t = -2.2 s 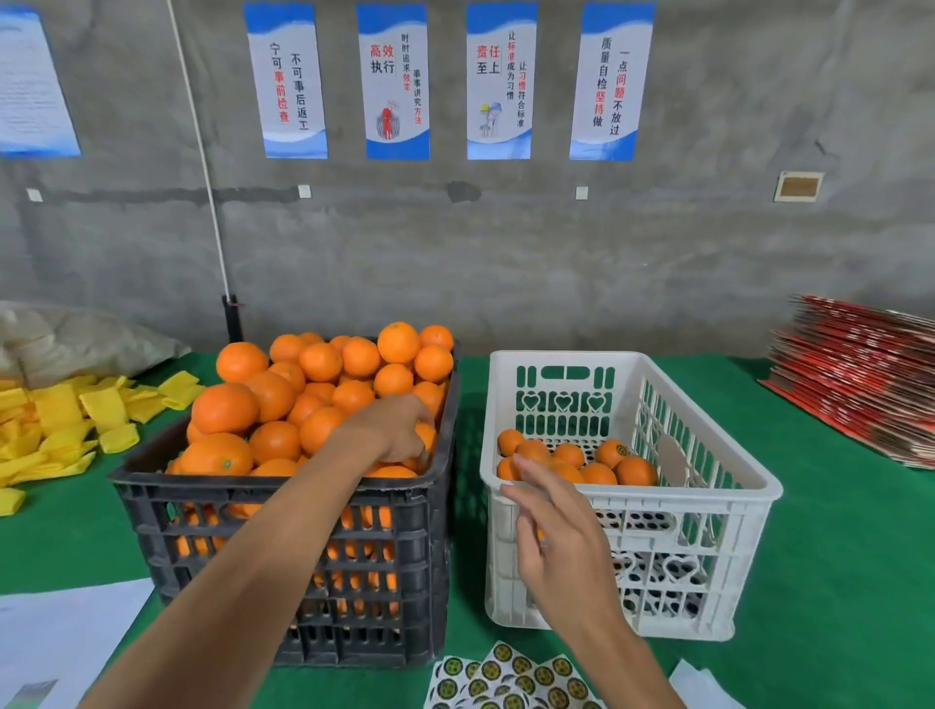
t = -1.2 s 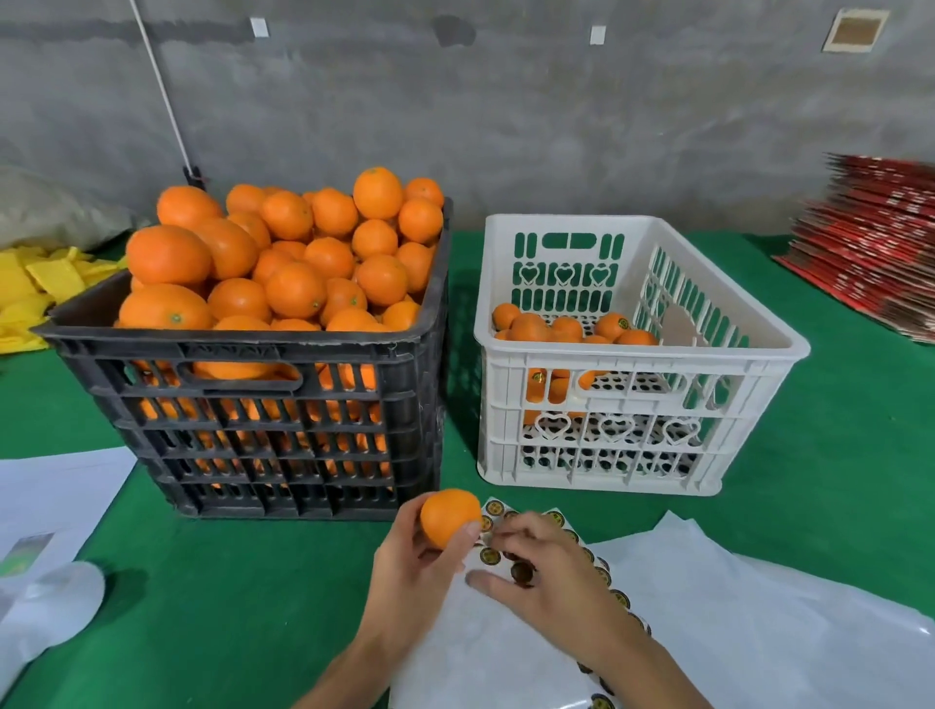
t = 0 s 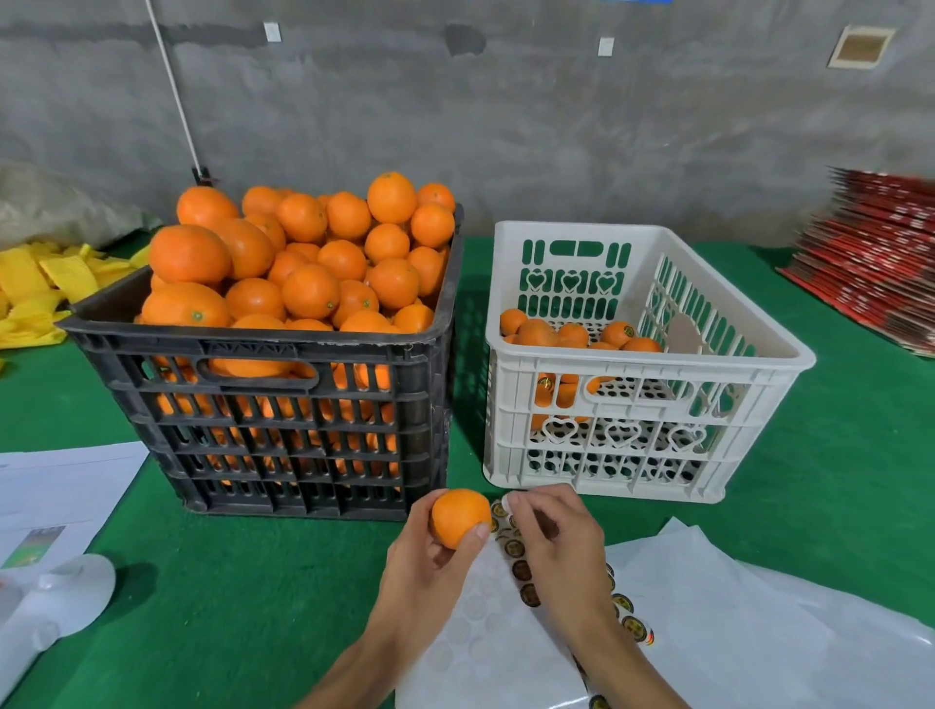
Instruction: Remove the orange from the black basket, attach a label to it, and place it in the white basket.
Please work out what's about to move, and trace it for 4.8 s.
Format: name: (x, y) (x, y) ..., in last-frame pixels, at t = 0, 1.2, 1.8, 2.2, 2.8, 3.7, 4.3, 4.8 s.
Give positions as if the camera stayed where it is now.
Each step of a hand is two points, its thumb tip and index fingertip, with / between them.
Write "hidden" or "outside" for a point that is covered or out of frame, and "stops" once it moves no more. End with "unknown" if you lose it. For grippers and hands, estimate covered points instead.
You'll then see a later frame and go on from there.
orange: (310, 291) hidden (473, 504) (465, 525) (472, 533) (549, 279) hidden hidden
orange: hidden hidden hidden hidden hidden (394, 276) (388, 278) (512, 481)
nearly empty sticker backing sheet: (489, 636) (470, 568) (470, 568) (488, 645) (492, 633) (470, 588) stops
left hand: (485, 526)/(455, 489) (366, 265)/(341, 228) (492, 531)/(467, 465) (478, 536)/(457, 494) (489, 540)/(465, 495) (401, 275)/(403, 265) (407, 280)/(382, 252) (534, 491)/(525, 444)
right hand: (514, 500)/(502, 506) (546, 351)/(538, 323) (501, 529)/(499, 498) (495, 567)/(495, 540) (513, 496)/(510, 495) (579, 311)/(585, 256) (552, 371)/(545, 329) (502, 520)/(528, 438)

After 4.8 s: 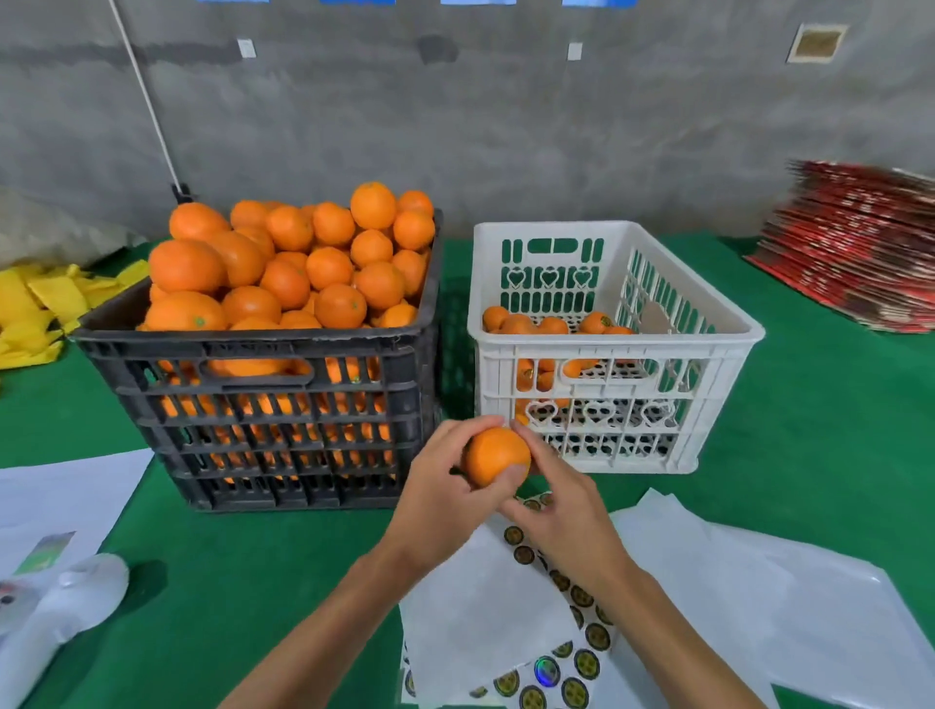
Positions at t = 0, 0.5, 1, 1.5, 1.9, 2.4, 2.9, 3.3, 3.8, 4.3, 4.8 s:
orange: (497, 458) (462, 507) (464, 508) (464, 508) (465, 509) (475, 420) (529, 253) (500, 306) stops
orange: (380, 285) (380, 285) (380, 285) (380, 285) (380, 285) (380, 285) (380, 285) (383, 283) (477, 285) (472, 493) (465, 490)
nearly empty sticker backing sheet: (482, 614) (481, 608) (481, 615) (485, 612) (482, 615) (465, 545) (465, 545) (465, 545) (465, 545) (465, 545) (480, 589)
left hand: (516, 464)/(507, 422) (458, 490)/(460, 481) (461, 493)/(460, 480) (462, 495)/(461, 481) (461, 495)/(461, 482) (481, 404)/(477, 382) (466, 226)/(463, 203) (386, 291)/(405, 268) (488, 313)/(468, 243) (496, 500)/(465, 460) (477, 494)/(452, 464)
right hand: (489, 493)/(510, 417) (496, 546)/(499, 519) (498, 554)/(501, 530) (498, 555)/(500, 521) (509, 529)/(501, 530) (512, 405)/(497, 387) (545, 286)/(564, 249) (544, 320)/(549, 278) (493, 332)/(520, 274) (502, 533)/(500, 478) (510, 566)/(510, 531)

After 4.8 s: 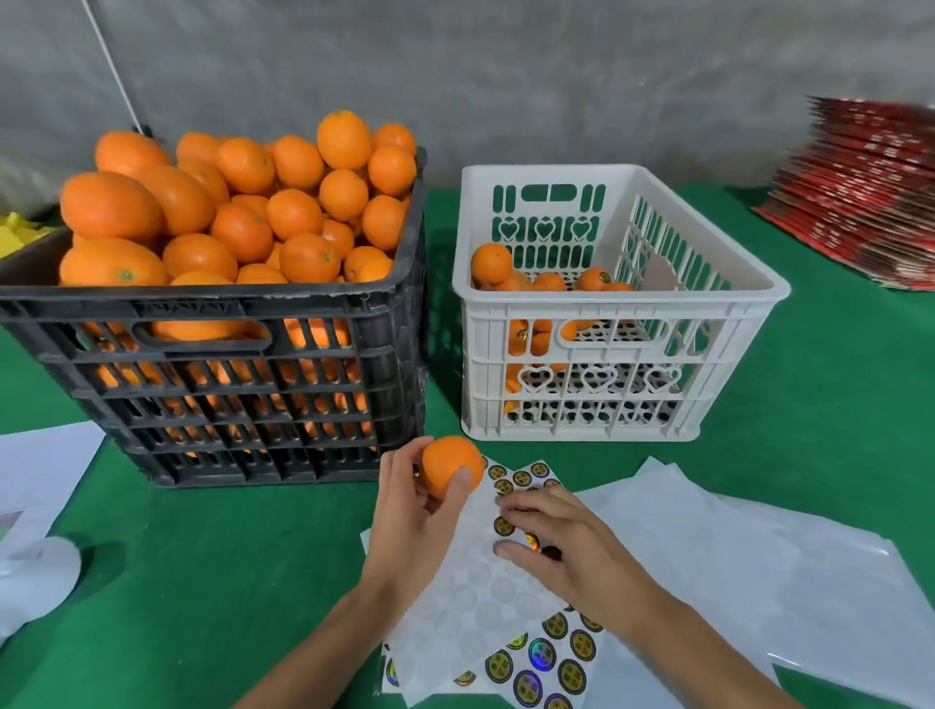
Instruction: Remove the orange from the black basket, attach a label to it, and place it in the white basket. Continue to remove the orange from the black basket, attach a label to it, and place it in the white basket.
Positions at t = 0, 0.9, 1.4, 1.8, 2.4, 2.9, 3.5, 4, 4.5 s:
orange: (451, 466) (453, 467) (454, 468) (454, 470) (465, 381) (514, 189) (601, 259) stops
orange: (308, 259) (308, 259) (308, 259) (308, 259) (308, 259) (311, 251) (314, 241) (380, 401) (461, 511)
nearly empty sticker backing sheet: (465, 596) (461, 599) (463, 600) (464, 597) (449, 543) (449, 543) (449, 543) (452, 623) (577, 551)
full sheet of round stickers: (544, 643) (544, 643) (544, 643) (544, 643) (544, 643) (544, 643) (544, 643) (544, 643) (597, 630)
left hand: (465, 471)/(436, 438) (463, 475)/(438, 440) (465, 476)/(438, 441) (466, 477)/(441, 442) (484, 367)/(455, 339) (414, 173)/(410, 130) (334, 237)/(350, 196) (413, 400)/(349, 337) (484, 531)/(455, 459)
right hand: (500, 545)/(500, 507) (492, 537)/(491, 518) (487, 537)/(488, 526) (514, 507)/(509, 518) (513, 350)/(487, 324) (529, 220)/(555, 121) (499, 292)/(491, 246) (434, 511)/(435, 455) (592, 556)/(590, 512)

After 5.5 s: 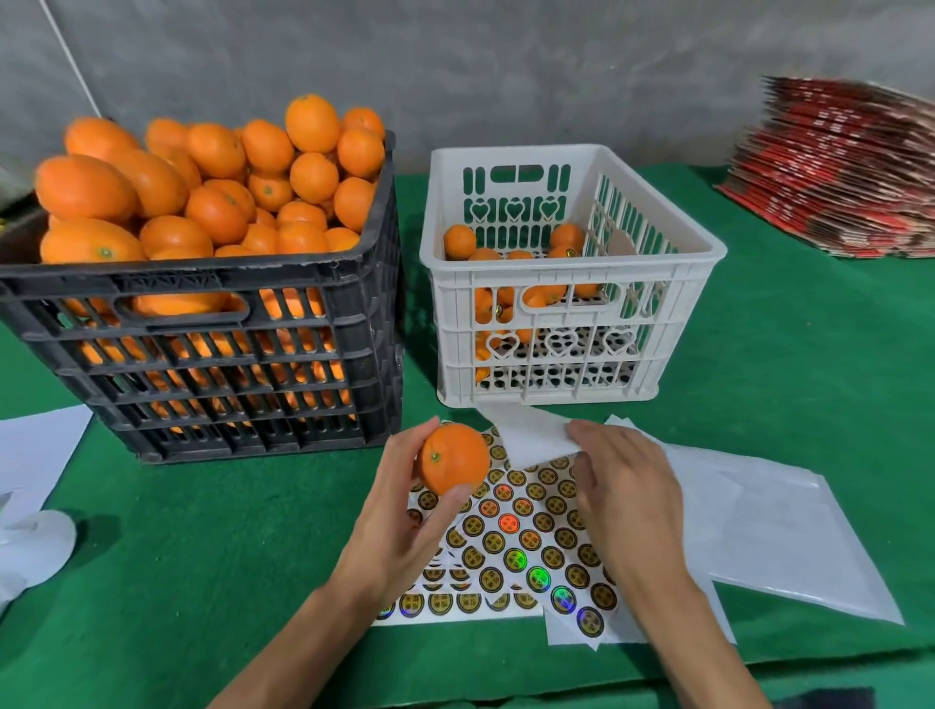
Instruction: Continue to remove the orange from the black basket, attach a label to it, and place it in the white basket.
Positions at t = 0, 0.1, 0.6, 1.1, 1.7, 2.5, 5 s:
orange: (453, 459) (457, 465) (457, 465) (439, 456) (417, 446) (429, 448) hidden
nearly empty sticker backing sheet: (548, 437) (583, 444) (652, 475) stops
full sheet of round stickers: (533, 523) (533, 523) (533, 523) (504, 521) (470, 538) (474, 519) (400, 486)
left hand: (463, 485)/(434, 421) (465, 494)/(440, 430) (464, 491)/(441, 433) (444, 470)/(419, 425) (430, 461)/(402, 419) (440, 464)/(415, 422) (294, 215)/(257, 151)
right hand: (593, 466)/(574, 433) (635, 481)/(614, 437) (729, 533)/(720, 443) (428, 555)/(452, 494) (552, 492)/(559, 447) (475, 459)/(475, 464) (435, 300)/(430, 267)

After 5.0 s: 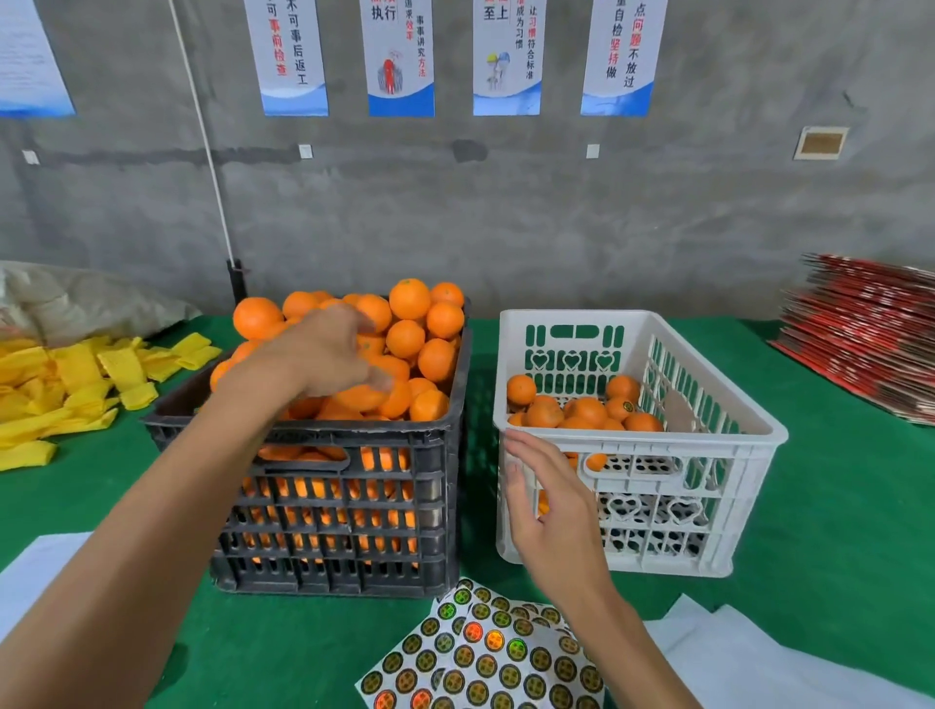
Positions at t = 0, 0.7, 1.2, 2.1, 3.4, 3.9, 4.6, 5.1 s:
orange: (355, 386) (498, 596) (476, 594) (489, 589) hidden hidden hidden hidden
orange: hidden hidden hidden hidden hidden (478, 452) (471, 595) (472, 598)
full sheet of round stickers: (514, 672) (514, 672) outside (503, 672) (503, 672) (503, 672) (503, 672) outside
left hand: (398, 388)/(374, 334) (516, 591)/(497, 568) (466, 581)/(473, 570) (492, 579)/(487, 556) (354, 414)/(336, 387) (504, 484)/(481, 416) (505, 618)/(458, 564) (505, 623)/(458, 564)
right hand: (509, 468)/(505, 437) (515, 692)/(512, 603) (505, 673)/(512, 648) (517, 589)/(506, 573) (519, 491)/(516, 451) (538, 479)/(523, 442) (515, 678)/(530, 607) (525, 677)/(526, 651)

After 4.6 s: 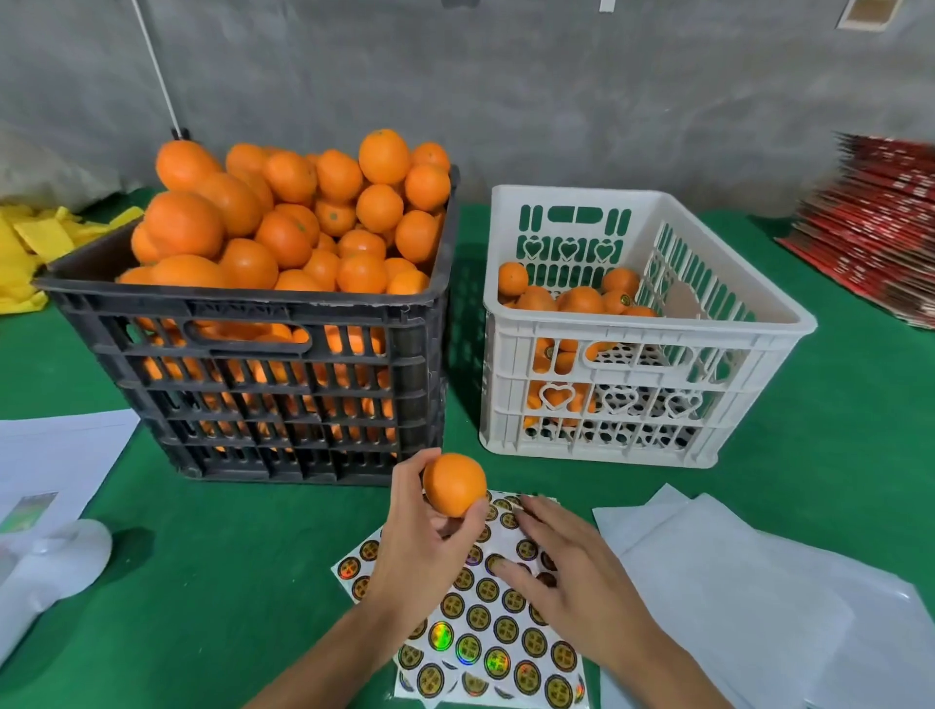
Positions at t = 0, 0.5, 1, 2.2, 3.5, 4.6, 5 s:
orange: (454, 484) (456, 487) (477, 478) hidden hidden hidden hidden
orange: (183, 225) (183, 225) (183, 225) (179, 224) (454, 495) (518, 301) hidden
full sheet of round stickers: (497, 602) (496, 609) (507, 596) (507, 596) (505, 612) (520, 512) (520, 512)
left hand: (489, 506)/(441, 454) (490, 511)/(441, 454) (513, 498)/(476, 437) (211, 233)/(179, 190) (476, 494)/(450, 452) (511, 286)/(492, 223) (407, 203)/(419, 166)
right hand: (497, 560)/(514, 495) (507, 558)/(508, 535) (547, 438)/(543, 453) (540, 330)/(523, 311) (497, 546)/(499, 520) (512, 354)/(533, 318) (556, 277)/(562, 232)

